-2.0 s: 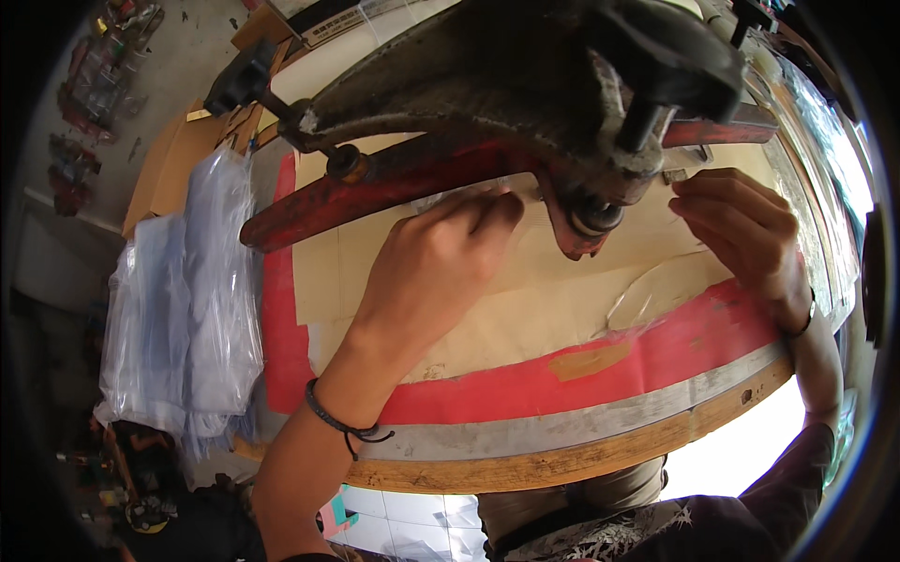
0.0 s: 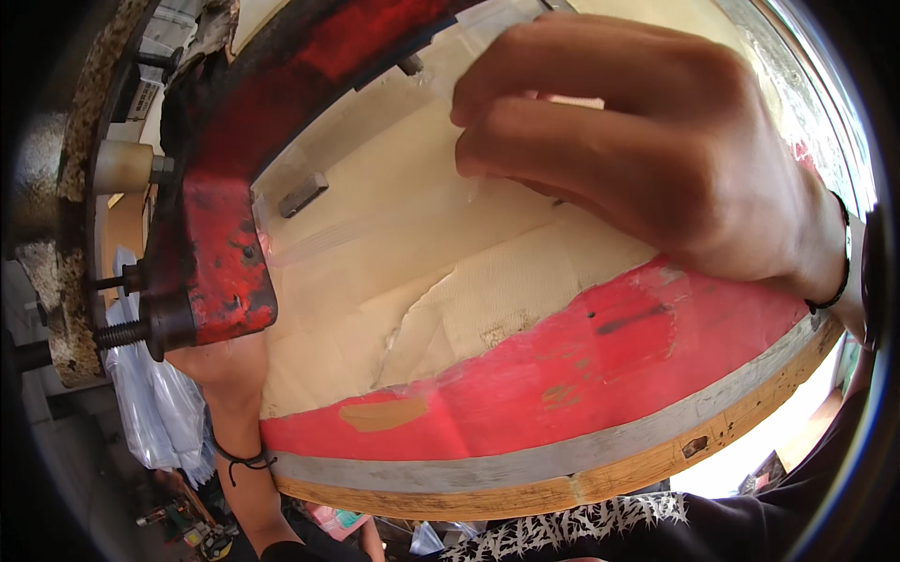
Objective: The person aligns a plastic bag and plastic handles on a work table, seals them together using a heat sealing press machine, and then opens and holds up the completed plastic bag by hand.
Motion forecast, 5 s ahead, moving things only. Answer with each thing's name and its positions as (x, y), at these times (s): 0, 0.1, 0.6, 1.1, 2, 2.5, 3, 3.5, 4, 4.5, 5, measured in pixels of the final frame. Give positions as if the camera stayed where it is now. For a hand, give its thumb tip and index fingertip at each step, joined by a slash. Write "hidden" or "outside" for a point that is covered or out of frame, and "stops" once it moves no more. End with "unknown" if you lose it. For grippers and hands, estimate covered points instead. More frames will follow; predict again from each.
clear plastic handle strip: (380, 222) (370, 220) (383, 222) (375, 225) (385, 222) (375, 218) (342, 233) (346, 239) (354, 242) (358, 225) (367, 218)
left hand: (237, 263)/(237, 241) (235, 261)/(238, 240) (244, 263)/(233, 248) (264, 282)/(246, 271) (257, 280)/(243, 269) (259, 278)/(243, 262) (237, 270)/(230, 250) (238, 265)/(223, 247) (238, 278)/(218, 256) (258, 278)/(247, 261) (268, 272)/(267, 260)
right hand: (535, 175)/(499, 131) (530, 170)/(490, 128) (524, 168)/(484, 133) (520, 146)/(474, 122) (517, 141)/(485, 120) (536, 142)/(490, 118) (525, 196)/(475, 139) (518, 206)/(467, 141) (534, 192)/(474, 132) (533, 153)/(480, 137) (534, 150)/(485, 132)

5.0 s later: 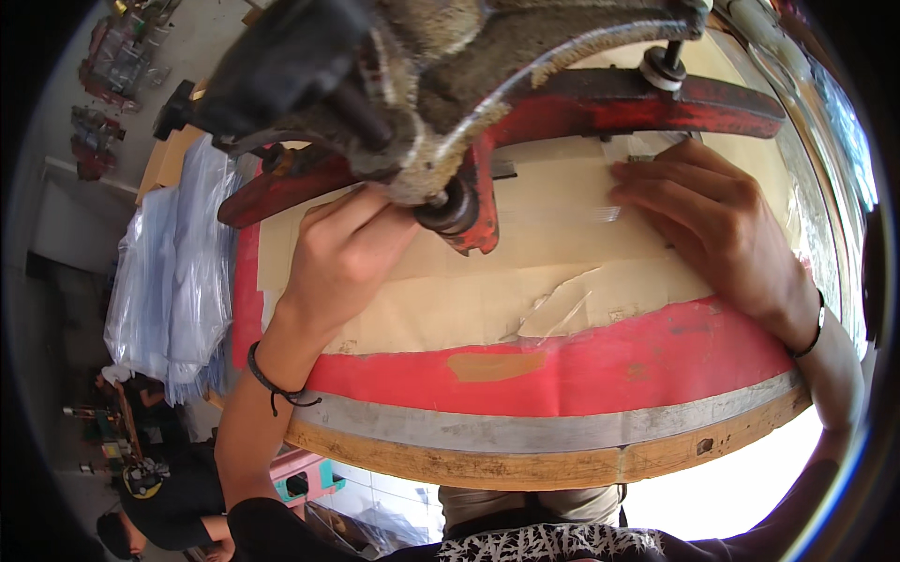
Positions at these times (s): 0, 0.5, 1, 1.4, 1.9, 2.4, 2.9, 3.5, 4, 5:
clear plastic handle strip: (532, 214) (514, 221) (511, 224) (513, 224) (513, 224) (507, 224) (509, 226) (523, 217) (526, 214) (533, 215)
left hand: (401, 222)/(414, 211) (414, 217)/(430, 192) (413, 219)/(434, 193) (413, 218)/(431, 193) (411, 222)/(432, 194) (408, 223)/(429, 194) (408, 220)/(431, 194) (408, 215)/(420, 200) (401, 215)/(412, 205) (375, 224)/(388, 208)
right hand: (650, 215)/(633, 193) (652, 211)/(631, 187) (656, 211)/(635, 186) (660, 215)/(636, 188) (661, 212)/(637, 185) (657, 205)/(633, 181) (657, 204)/(633, 179) (655, 205)/(637, 182) (663, 206)/(631, 174) (670, 215)/(636, 178)

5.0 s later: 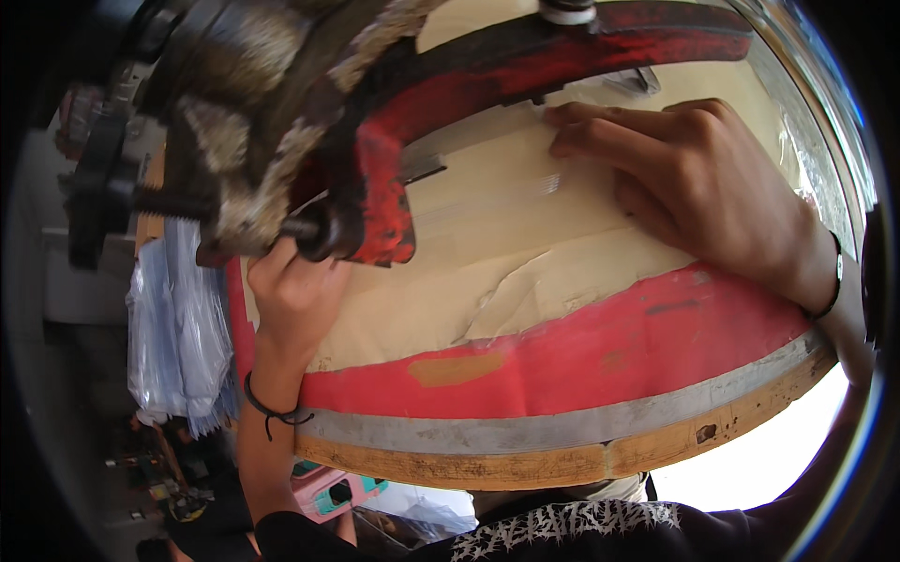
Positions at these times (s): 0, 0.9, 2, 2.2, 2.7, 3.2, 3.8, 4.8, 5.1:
clear plastic handle strip: (467, 208) (479, 204) (485, 199) (476, 221) (402, 357) stops
left hand: (339, 239)/(344, 222) (316, 239)/(330, 208) (331, 228)/(328, 203) (349, 234)/(351, 222) (370, 351)/(353, 298) (414, 399)/(349, 316) (387, 401)/(358, 379) unknown
right hand: (640, 174)/(589, 140) (633, 181)/(587, 152) (634, 171)/(585, 149) (629, 172)/(586, 142) (701, 235)/(689, 189) (640, 392)/(671, 330) (675, 367)/(678, 330) unknown

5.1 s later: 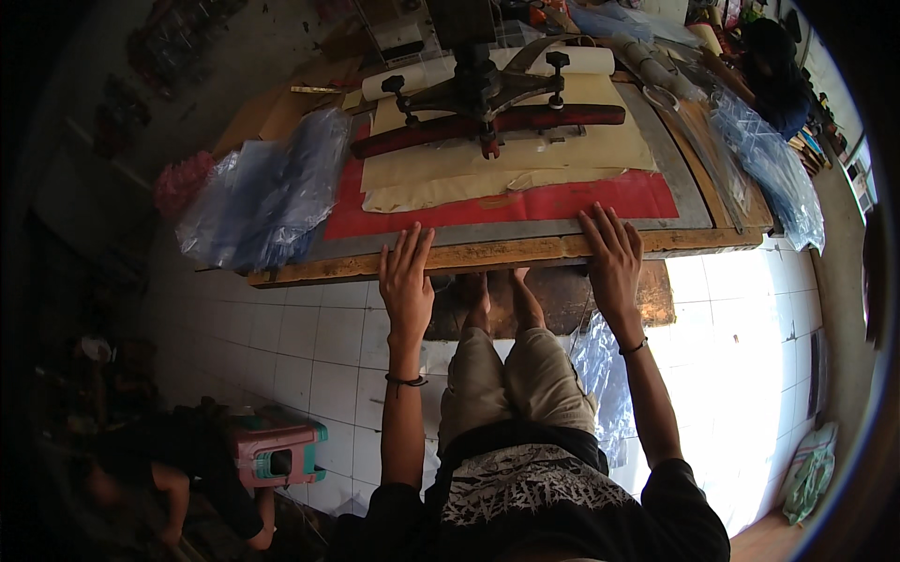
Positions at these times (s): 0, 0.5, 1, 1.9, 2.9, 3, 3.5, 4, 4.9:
right hand: (601, 250)/(587, 212) (601, 248)/(587, 212) (602, 248)/(588, 210) (602, 247)/(589, 213) (597, 249)/(589, 213) (596, 247)/(589, 213) (595, 247)/(587, 214) (596, 249)/(587, 215) (592, 174)/(587, 160)

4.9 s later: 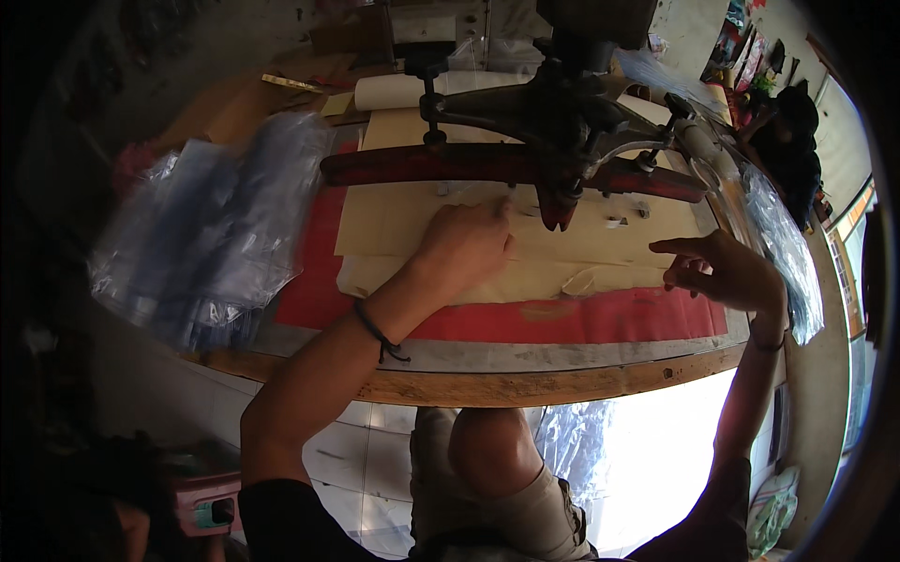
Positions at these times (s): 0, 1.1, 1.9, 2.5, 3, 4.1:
clear plastic handle strip: (570, 225) (570, 225) (561, 243) (554, 240) (562, 243) (556, 230)
left hand: (503, 234)/(501, 203) (497, 223)/(495, 212) (490, 234)/(503, 192) (487, 233)/(503, 196) (494, 217)/(502, 192) (481, 204)/(481, 198)
right hand: (669, 285)/(657, 259) (632, 218)/(627, 202) (617, 236)/(612, 205) (613, 233)/(612, 206) (623, 221)/(617, 205) (603, 221)/(599, 208)

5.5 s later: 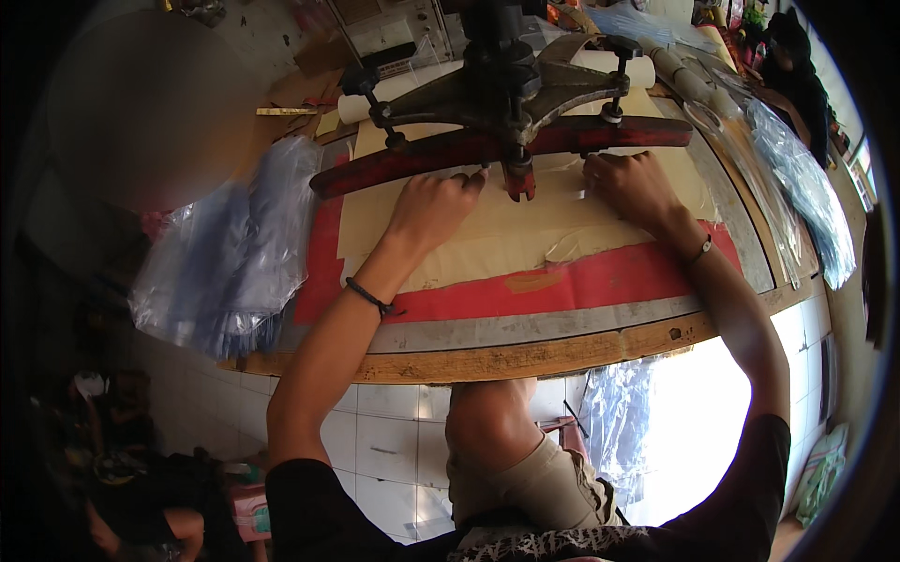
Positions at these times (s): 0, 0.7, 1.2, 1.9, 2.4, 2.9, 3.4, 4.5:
clear plastic handle strip: (539, 198) (536, 204) (540, 204) (541, 204) (536, 197) (515, 204) (518, 205) (533, 199)
left hand: (461, 189)/(468, 176) (466, 186)/(475, 171) (468, 186)/(471, 181) (475, 186)/(475, 182) (461, 195)/(464, 176) (461, 184)/(467, 163) (467, 188)/(478, 163) (447, 182)/(429, 189)
right hand: (593, 178)/(594, 171) (594, 173)/(588, 163) (591, 176)/(589, 167) (594, 174)/(590, 164) (582, 191)/(570, 173) (557, 202)/(546, 180) (561, 200)/(549, 185) (616, 185)/(607, 145)

